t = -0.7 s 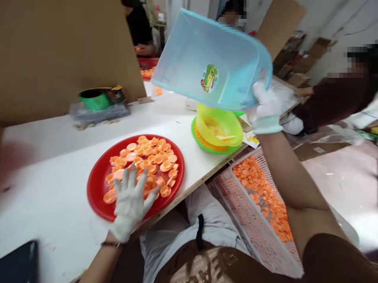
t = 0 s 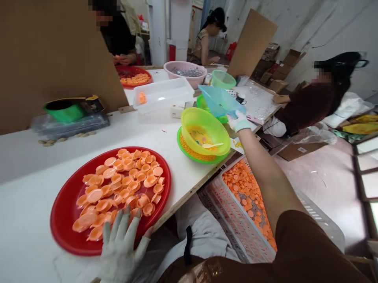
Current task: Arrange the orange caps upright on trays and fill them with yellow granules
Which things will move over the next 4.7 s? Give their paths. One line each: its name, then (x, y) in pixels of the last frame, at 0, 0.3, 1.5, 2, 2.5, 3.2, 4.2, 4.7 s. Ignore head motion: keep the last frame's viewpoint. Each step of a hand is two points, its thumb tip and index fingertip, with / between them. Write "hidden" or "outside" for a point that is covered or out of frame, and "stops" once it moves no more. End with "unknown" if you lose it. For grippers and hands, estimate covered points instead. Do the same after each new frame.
translucent blue plastic scoop: (208, 101) (212, 110) stops
left hand: (145, 229)/(139, 208) (139, 215)/(135, 197) (112, 217)/(114, 206) (135, 208)/(136, 204) (126, 210)/(128, 207) (140, 209)/(144, 203) (154, 201)/(154, 190) (149, 188)/(152, 185)

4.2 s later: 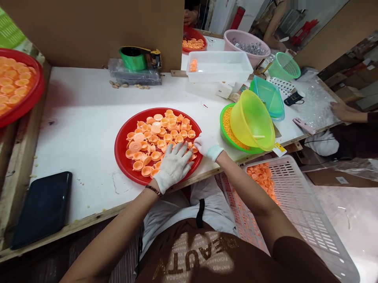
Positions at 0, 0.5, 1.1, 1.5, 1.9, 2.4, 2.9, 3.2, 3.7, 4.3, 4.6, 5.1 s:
left hand: (191, 162)/(192, 154) (188, 151)/(190, 149) (182, 141)/(182, 141) (183, 135)/(182, 132) (186, 133)/(182, 134) (168, 121)/(169, 117) (170, 123)/(168, 123) (165, 125)/(164, 126) (158, 120)/(157, 124) (163, 123)/(163, 126) (172, 120)/(171, 124) (153, 126)/(149, 125)
right hand: (195, 143)/(195, 144) (194, 143)/(195, 144) (192, 133)/(190, 133) (193, 135)/(192, 134) (194, 135)/(193, 135) (189, 130)/(188, 128) (186, 126)/(184, 123) (177, 123)/(181, 120) (181, 123)/(179, 121) (179, 123)/(177, 121) (184, 122)/(180, 124) (163, 121)/(162, 121)

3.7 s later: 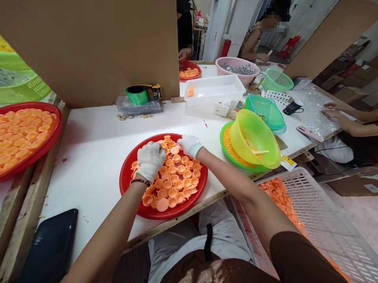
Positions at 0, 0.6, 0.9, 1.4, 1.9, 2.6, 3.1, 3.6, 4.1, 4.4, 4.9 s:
left hand: (161, 148)/(161, 151) (166, 150)/(166, 152) (174, 146)/(173, 149) (157, 154)/(153, 153) (151, 160)/(153, 161) (146, 152)/(150, 152) (133, 179)/(133, 179) (105, 187)/(106, 192) (140, 172)/(142, 169) (140, 171)/(140, 169) (141, 169)/(139, 173)
right hand: (183, 147)/(181, 145) (182, 148)/(179, 146) (186, 147)/(182, 148) (166, 147)/(165, 147) (162, 148)/(163, 144) (157, 144)/(157, 145) (154, 154)/(160, 152) (159, 152)/(159, 154) (156, 166)/(158, 164) (156, 158)/(161, 162) (164, 162)/(160, 166)

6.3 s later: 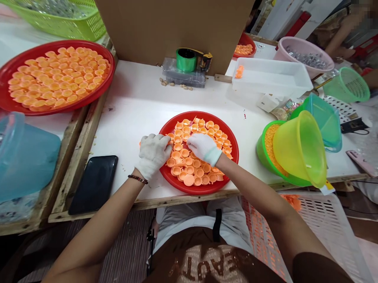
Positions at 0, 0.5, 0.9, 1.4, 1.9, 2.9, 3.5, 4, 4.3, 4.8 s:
small orange plastic cap: (140, 144) (140, 144) (140, 144) (140, 144) (140, 144) (173, 133) hidden hidden hidden hidden
left hand: (170, 144)/(169, 143) (170, 135)/(172, 131) (184, 131)/(188, 124) (177, 167)/(181, 163) (165, 165)/(164, 162) (181, 137)/(178, 132) (189, 181)/(192, 181) (215, 162)/(215, 164) (208, 179)/(209, 179) (198, 144)/(198, 146)
right hand: (190, 143)/(189, 145) (195, 116)/(194, 119) (197, 121)/(196, 123) (193, 156)/(192, 159) (191, 160)/(187, 163) (191, 176)/(195, 178) (221, 167)/(219, 167) (220, 177)/(223, 174) (218, 173)/(223, 174) (209, 171)/(211, 150)

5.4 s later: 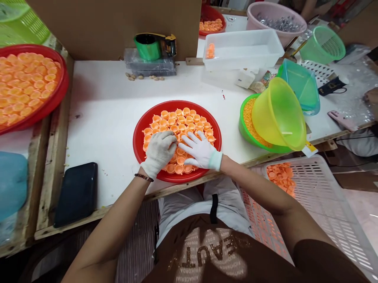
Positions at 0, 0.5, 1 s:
left hand: (175, 142)/(177, 143) (174, 142)/(177, 144) (160, 166)/(157, 167)

